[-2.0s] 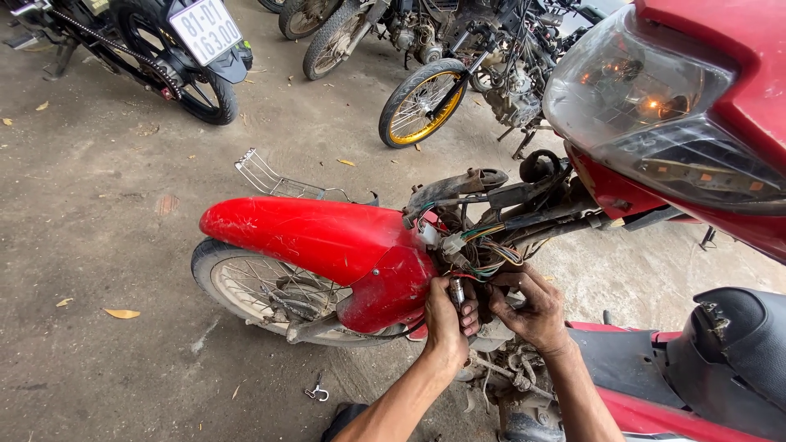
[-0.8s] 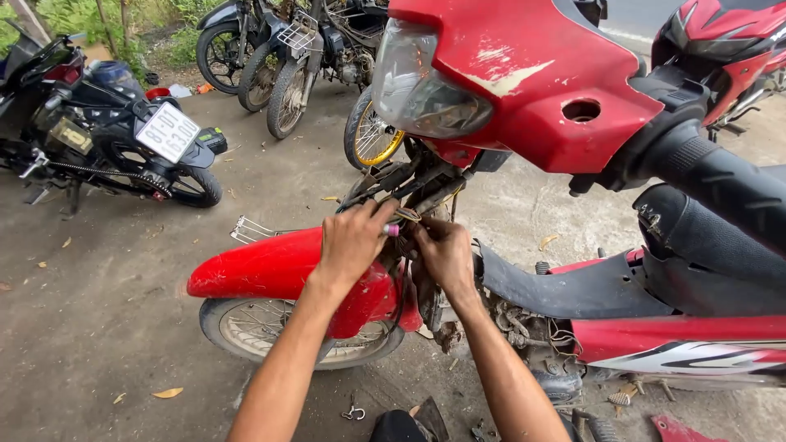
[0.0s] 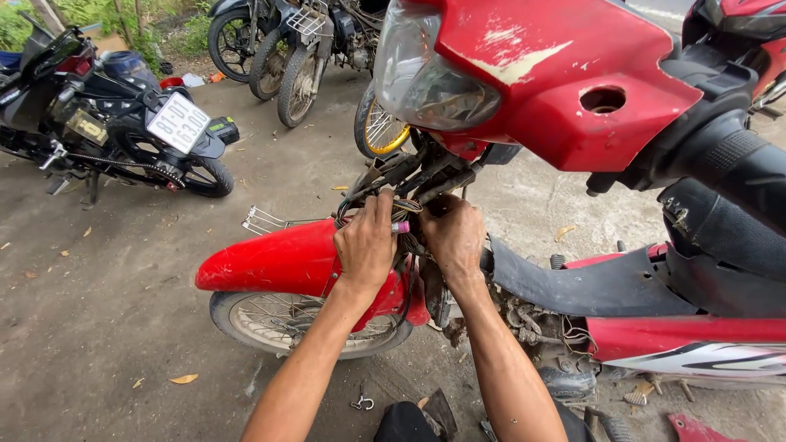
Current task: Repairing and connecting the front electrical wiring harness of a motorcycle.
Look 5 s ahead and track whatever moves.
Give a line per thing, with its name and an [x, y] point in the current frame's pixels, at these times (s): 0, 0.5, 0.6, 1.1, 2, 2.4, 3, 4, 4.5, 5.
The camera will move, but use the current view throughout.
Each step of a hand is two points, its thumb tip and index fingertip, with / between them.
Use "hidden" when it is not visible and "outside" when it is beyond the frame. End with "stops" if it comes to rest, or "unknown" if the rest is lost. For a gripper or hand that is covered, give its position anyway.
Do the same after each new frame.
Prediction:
small metal tool with pink tip: [398, 227] [407, 257] [418, 262] [426, 248] [425, 189] [408, 206] [394, 231] [396, 249] [382, 275] [405, 247]
multicolored wiring harness with connectors: [407, 211] [418, 223] [421, 222] [432, 213] [427, 194] [426, 212] [403, 209] [403, 221] [406, 222] [410, 219]
left hand: [384, 228]/[391, 198] [419, 249]/[415, 215] [427, 240]/[424, 218] [435, 246]/[425, 214] [412, 186]/[416, 168] [419, 230]/[408, 195] [399, 215]/[396, 196] [388, 223]/[393, 200] [404, 251]/[409, 213] [399, 213]/[406, 204]
right hand: [419, 210]/[425, 208] [440, 226]/[439, 222] [449, 217]/[448, 215] [455, 192]/[456, 187] [448, 166]/[451, 165] [448, 191]/[454, 193] [405, 231]/[405, 224] [411, 237]/[418, 262] [414, 236]/[416, 255] [411, 232]/[413, 230]

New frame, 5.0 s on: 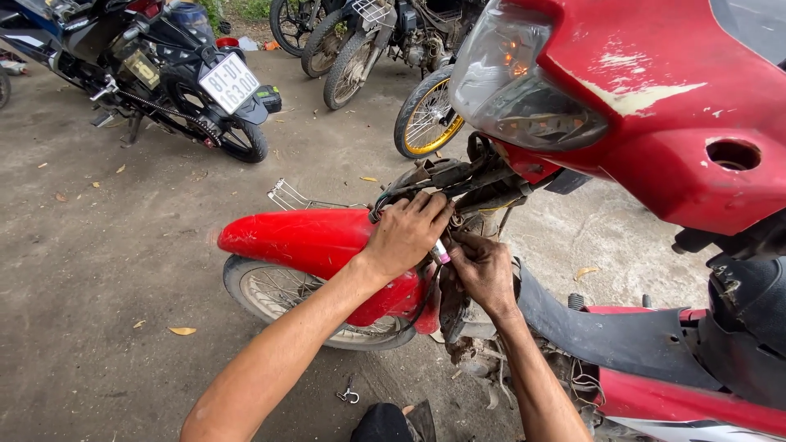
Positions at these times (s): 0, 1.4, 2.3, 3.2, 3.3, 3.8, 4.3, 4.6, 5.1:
small metal tool with pink tip: [438, 252] [440, 252] [419, 284] [454, 223] [449, 222] [397, 165] [399, 169] [361, 199] [393, 190]
multicolored wiring harness with connectors: [450, 225] [449, 224] [446, 225] [453, 233] [450, 235] [430, 221] stops
left hand: [440, 217]/[448, 208] [426, 242]/[449, 221] [433, 258]/[442, 247] [442, 227]/[444, 214] [436, 227]/[442, 213] [430, 168]/[441, 152] [429, 167]/[437, 148] [382, 195]/[381, 188] [400, 207]/[401, 199]
right hand: [448, 238]/[448, 236] [448, 251]/[449, 242] [449, 233]/[468, 240] [446, 225]/[548, 187] [447, 229]/[551, 186] [445, 225]/[546, 187] [443, 214]/[547, 184] [446, 230]/[533, 197] [455, 242]/[536, 206]

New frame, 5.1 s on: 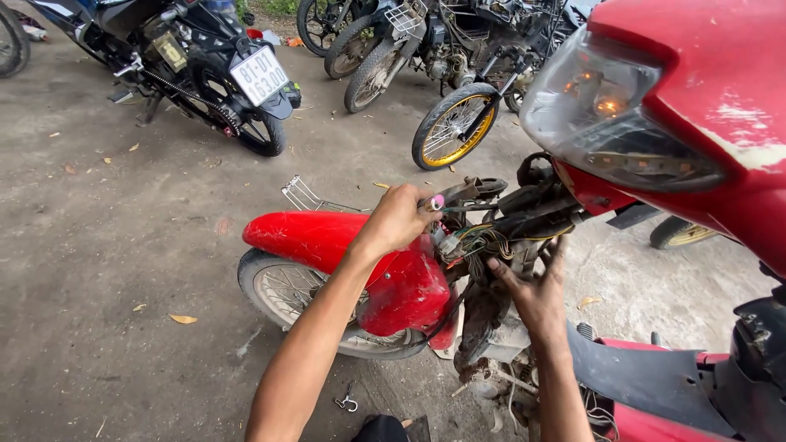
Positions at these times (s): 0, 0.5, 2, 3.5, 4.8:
small metal tool with pink tip: [434, 204] [404, 227] [406, 236] [410, 223] [398, 218]
multicolored wiring harness with connectors: [473, 241] [459, 231] [440, 239] [447, 230] [455, 234]
left hand: [439, 222]/[440, 213] [431, 226]/[439, 212] [415, 234]/[414, 221] [425, 219]/[433, 196] [428, 214]/[427, 198]
right hand: [492, 263]/[575, 236] [439, 242]/[439, 225] [435, 237]/[430, 230] [453, 218]/[446, 212] [457, 213]/[461, 212]

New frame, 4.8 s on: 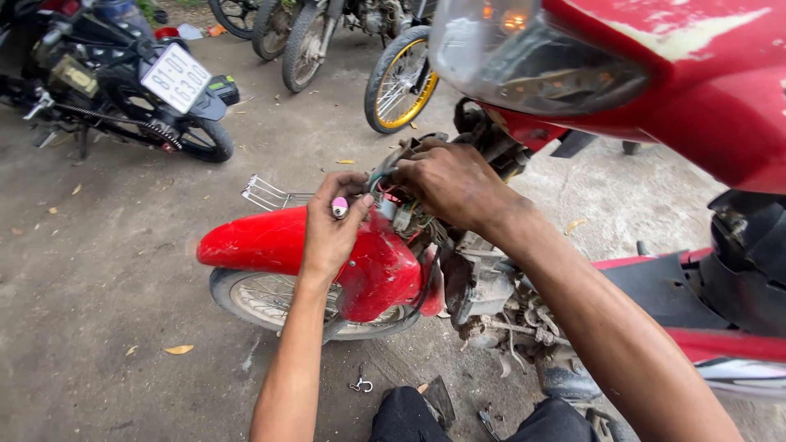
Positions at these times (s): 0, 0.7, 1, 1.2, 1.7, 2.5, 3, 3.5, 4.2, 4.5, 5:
small metal tool with pink tip: [339, 207] [341, 205] [340, 207] [340, 210] [341, 212] [344, 198] [363, 177] [331, 231] [379, 237] [388, 236] [358, 233]
multicolored wiring harness with connectors: [405, 209] [395, 208] [389, 207] [392, 210] [397, 210] [397, 213] [402, 210] [407, 217] [402, 214] [405, 205] [394, 215]
left hand: [371, 195]/[364, 178] [373, 195]/[366, 179] [373, 193]/[368, 179] [374, 195]/[369, 180] [375, 195]/[371, 181] [372, 200]/[375, 204] [378, 191]/[376, 212] [349, 207]/[351, 223] [381, 240]/[373, 193] [387, 235]/[389, 199] [386, 230]/[368, 200]
right hand: [402, 185]/[406, 183] [401, 201]/[388, 197] [403, 197]/[393, 192] [400, 196]/[397, 190] [395, 193]/[403, 193] [400, 212]/[393, 163] [397, 225]/[402, 198] [393, 204]/[395, 193] [397, 206]/[401, 193] [396, 212]/[406, 195] [386, 203]/[376, 192]

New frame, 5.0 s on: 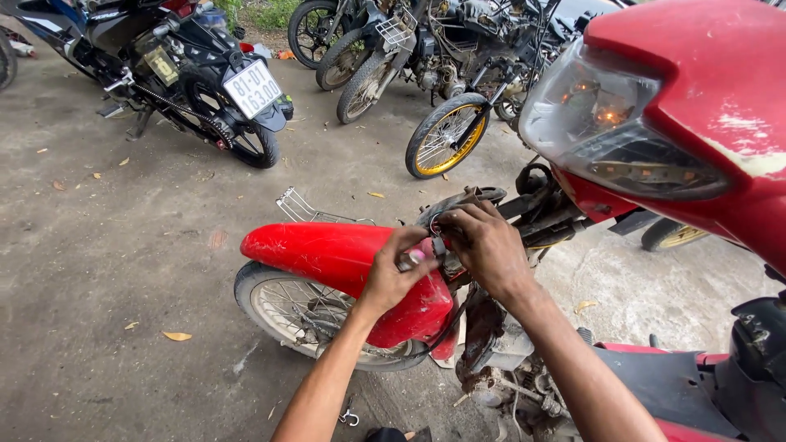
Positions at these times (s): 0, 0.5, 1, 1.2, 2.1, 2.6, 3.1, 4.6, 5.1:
small metal tool with pink tip: [411, 259] [421, 244] [418, 228] [419, 226] [418, 237] [420, 236] [419, 236] [441, 226] [434, 258]
multicolored wiring harness with connectors: [450, 249] [457, 249] [452, 245] [449, 246] [459, 251] [456, 251] [463, 258] [472, 251] [474, 263]
left hand: [437, 262]/[427, 231] [443, 243]/[433, 220] [440, 228]/[430, 216] [440, 228]/[431, 217] [446, 237]/[435, 222] [446, 234]/[436, 222] [449, 237]/[440, 223] [457, 237]/[463, 226] [459, 256]/[454, 252]
right hand: [447, 237]/[440, 226] [463, 232]/[468, 232] [453, 233]/[448, 229] [455, 236]/[460, 238] [468, 236]/[469, 254] [474, 249]/[466, 239] [461, 245]/[460, 244] [478, 227]/[487, 233] [495, 241]/[497, 256]

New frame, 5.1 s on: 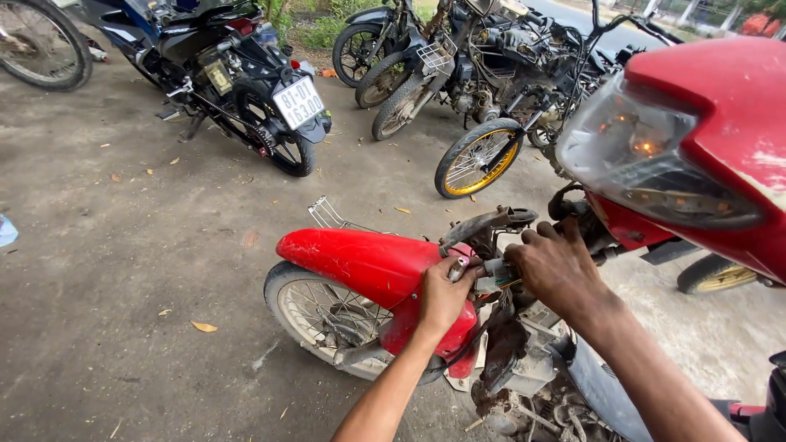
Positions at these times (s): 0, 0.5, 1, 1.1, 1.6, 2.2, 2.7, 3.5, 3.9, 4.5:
small metal tool with pink tip: [458, 268] [457, 256] [459, 276] [467, 283] [441, 297] [480, 284] [468, 264] [473, 278] [448, 268] [408, 285]
multicolored wiring harness with connectors: [499, 275] [499, 269] [506, 265] [512, 269] [504, 268] [508, 268] [508, 262] [505, 264] [499, 269] [482, 265]
left hand: [484, 268]/[479, 263] [481, 269]/[480, 270] [487, 284]/[485, 261] [490, 287]/[491, 263] [463, 290]/[457, 263] [479, 290]/[490, 264] [494, 260]/[494, 254] [488, 272]/[494, 259] [473, 267]/[474, 257] [417, 258]/[420, 251]
right hand: [521, 255]/[522, 271] [510, 246]/[513, 251] [530, 238]/[521, 223] [534, 242]/[523, 228] [586, 332]/[594, 300] [537, 328]/[539, 311] [509, 285]/[518, 260] [503, 300]/[525, 260] [485, 390]/[499, 354] [492, 287]/[487, 262]

